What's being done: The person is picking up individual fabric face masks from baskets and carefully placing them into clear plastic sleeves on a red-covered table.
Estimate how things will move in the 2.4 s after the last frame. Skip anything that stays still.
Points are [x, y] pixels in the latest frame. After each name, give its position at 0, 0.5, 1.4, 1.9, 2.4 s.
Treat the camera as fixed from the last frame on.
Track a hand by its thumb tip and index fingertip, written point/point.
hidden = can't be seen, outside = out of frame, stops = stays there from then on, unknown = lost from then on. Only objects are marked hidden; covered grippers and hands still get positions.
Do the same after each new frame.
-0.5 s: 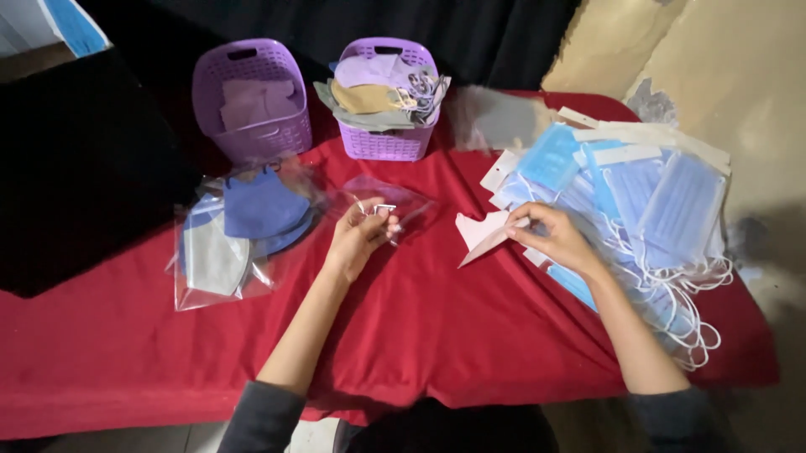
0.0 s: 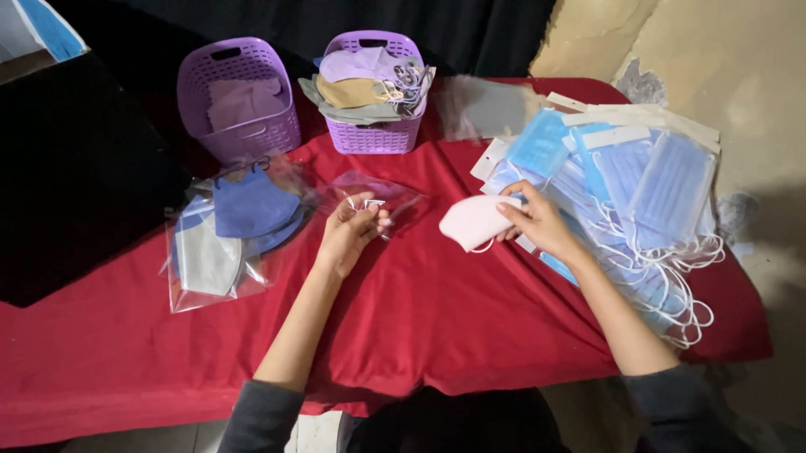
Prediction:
pale pink fabric face mask: [477, 220] [474, 218] [461, 229] [458, 247] [456, 247]
clear plastic sleeve: [371, 201] [374, 200] [376, 200] [389, 210] [397, 223]
left hand: [376, 207]/[373, 195] [377, 206]/[373, 194] [380, 208]/[373, 194] [405, 224]/[399, 199] [423, 245]/[415, 200]
right hand: [501, 207]/[500, 192] [479, 227]/[488, 183] [462, 241]/[470, 201] [455, 245]/[448, 238] [452, 245]/[455, 227]

